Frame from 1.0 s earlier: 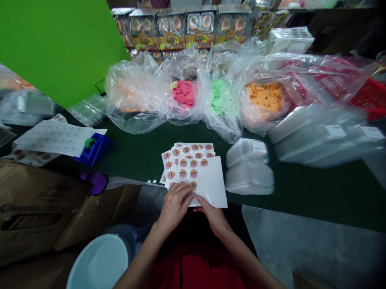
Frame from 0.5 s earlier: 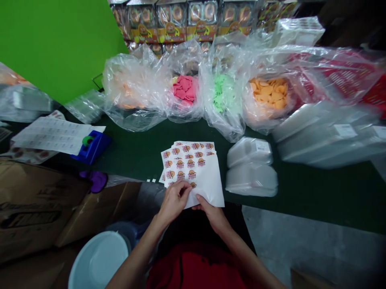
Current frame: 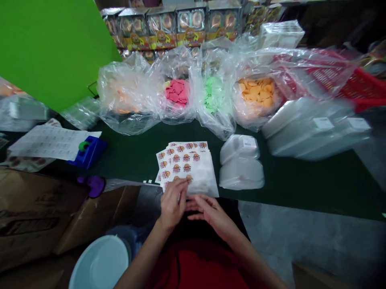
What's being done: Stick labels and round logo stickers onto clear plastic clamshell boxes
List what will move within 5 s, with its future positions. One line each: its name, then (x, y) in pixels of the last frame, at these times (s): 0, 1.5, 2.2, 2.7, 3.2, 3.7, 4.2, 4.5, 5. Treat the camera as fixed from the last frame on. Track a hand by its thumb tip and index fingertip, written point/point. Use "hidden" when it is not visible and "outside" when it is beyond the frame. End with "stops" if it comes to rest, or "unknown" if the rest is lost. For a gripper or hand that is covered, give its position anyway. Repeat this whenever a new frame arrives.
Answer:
short stack of clear clamshell boxes: (241, 165) (247, 163) (252, 163) (252, 163) (252, 163) (244, 162) (242, 159) (241, 164) (241, 164)
clear clamshell box: (249, 159) (252, 155) (255, 155) (255, 155) (255, 155) (251, 155) (258, 155) (294, 163) (281, 178)
round burger logo sticker: (189, 179) (223, 142) (254, 163) (253, 163) (251, 165) (249, 165) (260, 169) (300, 184) (286, 189)
left hand: (184, 190)/(189, 186) (225, 150)/(220, 144) (262, 158)/(249, 130) (261, 157)/(246, 132) (255, 161)/(252, 145) (241, 164)/(241, 153) (251, 173)/(257, 152) (299, 196)/(310, 163) (181, 165)/(182, 160)
right hand: (197, 197)/(188, 200) (272, 157)/(259, 148) (281, 167)/(267, 160) (288, 166)/(272, 159) (256, 164)/(263, 149) (262, 164)/(258, 150) (252, 171)/(261, 150) (280, 181)/(304, 159) (272, 189)/(280, 181)

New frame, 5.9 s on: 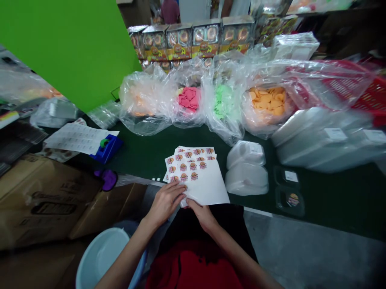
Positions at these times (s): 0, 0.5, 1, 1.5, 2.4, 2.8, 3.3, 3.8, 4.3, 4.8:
white sheet of logo stickers: (203, 183) (204, 182) (204, 182) (204, 175) (197, 172) stops
clear clamshell box: (255, 165) (255, 165) (255, 165) (255, 165) (255, 165) (255, 165) (255, 165) (255, 165) (255, 161) (298, 172)
round burger logo sticker: hidden (184, 186) (186, 186) (172, 169) (209, 197) (263, 170) (260, 169) (258, 169) (257, 171) (306, 195)
left hand: (185, 196)/(188, 191) (186, 188)/(189, 188) (185, 188)/(189, 187) (173, 171)/(174, 172) (210, 187)/(210, 192) (270, 161)/(263, 161) (272, 162)/(270, 149) (265, 164)/(268, 154) (241, 169)/(242, 161) (284, 202)/(290, 170)
right hand: (186, 198)/(185, 191) (189, 193)/(186, 190) (190, 192)/(187, 188) (189, 188)/(183, 188) (215, 200)/(214, 199) (267, 212)/(253, 202) (294, 205)/(277, 196) (273, 185)/(265, 171) (257, 178)/(268, 160) (275, 190)/(308, 168)

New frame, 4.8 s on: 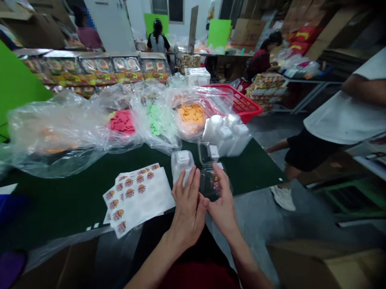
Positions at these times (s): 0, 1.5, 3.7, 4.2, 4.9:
white sheet of logo stickers: (146, 197) (154, 197) (161, 217) (166, 218) (157, 218)
clear clamshell box: (212, 169) (220, 179) stops
round burger logo sticker: hidden hidden hidden (143, 209) (158, 215)
left hand: (202, 197)/(197, 172) (141, 215)/(144, 198) (147, 217)/(148, 210) (142, 213)/(146, 213) (153, 227)/(157, 223)
right hand: (200, 190)/(212, 165) (144, 230)/(143, 234) (155, 218)/(156, 212) (159, 221)/(162, 214) (176, 223)/(174, 225)

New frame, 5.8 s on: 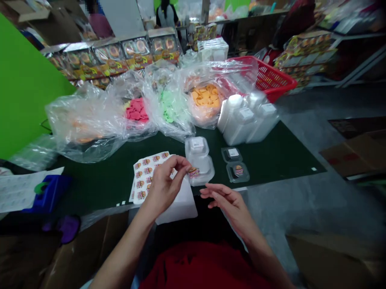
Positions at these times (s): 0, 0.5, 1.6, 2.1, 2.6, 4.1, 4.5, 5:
white sheet of logo stickers: (174, 198) (174, 198) (174, 198) (174, 198) (174, 198) (179, 221) (180, 218) (183, 218)
clear clamshell box: (200, 157) (200, 157) (200, 157) (204, 158) (251, 154) (235, 162) stops
round burger logo sticker: (194, 171) (203, 162) (203, 165) (207, 163) (256, 164) (238, 169) stops
left hand: (189, 166)/(189, 171) (205, 156)/(206, 144) (203, 159)/(200, 137) (176, 170)/(171, 162) (167, 174)/(165, 169) (177, 206)/(178, 199) (174, 202)/(177, 198) (173, 201)/(177, 198)
right hand: (212, 192)/(205, 186) (228, 184)/(221, 181) (207, 177)/(200, 168) (195, 169)/(212, 143) (235, 166)/(248, 150) (182, 210)/(181, 211) (183, 209)/(181, 209) (184, 207)/(183, 209)

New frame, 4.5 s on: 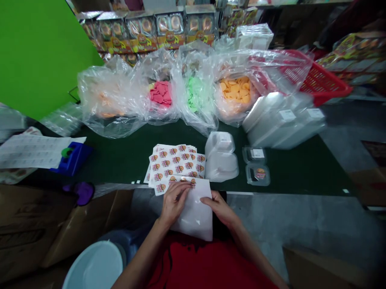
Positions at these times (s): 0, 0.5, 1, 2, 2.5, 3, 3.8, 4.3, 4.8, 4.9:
clear clamshell box: (226, 153) (226, 153) (226, 153) (226, 153) (226, 153) (226, 153) (227, 153) (236, 151) (255, 157) (259, 158)
round burger logo sticker: (192, 183) (191, 186) (194, 189) (233, 159) (236, 158) (232, 157) (233, 161) (244, 164) (261, 170) (265, 172)
left hand: (190, 191)/(193, 187) (189, 189)/(193, 188) (193, 198)/(196, 194) (228, 154)/(226, 158) (239, 151)/(232, 155) (232, 152)/(228, 156) (222, 169)/(225, 155) (227, 174)/(232, 157) (229, 174)/(233, 161) (227, 174)/(230, 161)
right hand: (199, 199)/(196, 199) (200, 198)/(197, 199) (214, 200)/(213, 204) (246, 189)/(238, 179) (256, 186)/(247, 180) (240, 170)/(234, 157) (221, 167)/(236, 147) (231, 169)/(257, 148) (247, 173)/(279, 154) (248, 174)/(283, 156)

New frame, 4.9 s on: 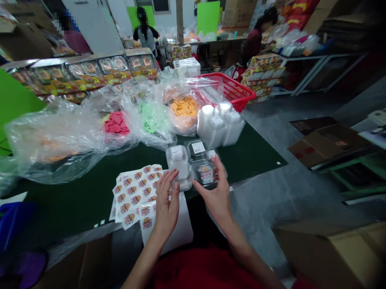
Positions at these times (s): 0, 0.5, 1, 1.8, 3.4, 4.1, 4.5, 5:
white sheet of logo stickers: (166, 222) (166, 222) (166, 222) (161, 232) (164, 221) (159, 227) stops
clear clamshell box: (202, 162) (218, 164) (212, 168) stops
round burger logo sticker: (206, 173) (223, 170) (217, 172) stops
round burger logo sticker: hidden hidden hidden hidden (131, 207) (164, 210) (164, 197) (180, 167)
left hand: (177, 184)/(179, 173) (157, 188)/(155, 179) (153, 191)/(152, 186) (156, 220)/(159, 215) (128, 209)/(134, 213) (159, 220)/(159, 211) (158, 195)/(160, 196) (180, 163)/(178, 166)
right hand: (195, 179)/(214, 156) (219, 171)/(226, 159) (212, 173)/(214, 162) (168, 228)/(167, 223) (170, 209)/(169, 212) (164, 211)/(166, 212) (174, 207)/(170, 196) (203, 184)/(200, 182)

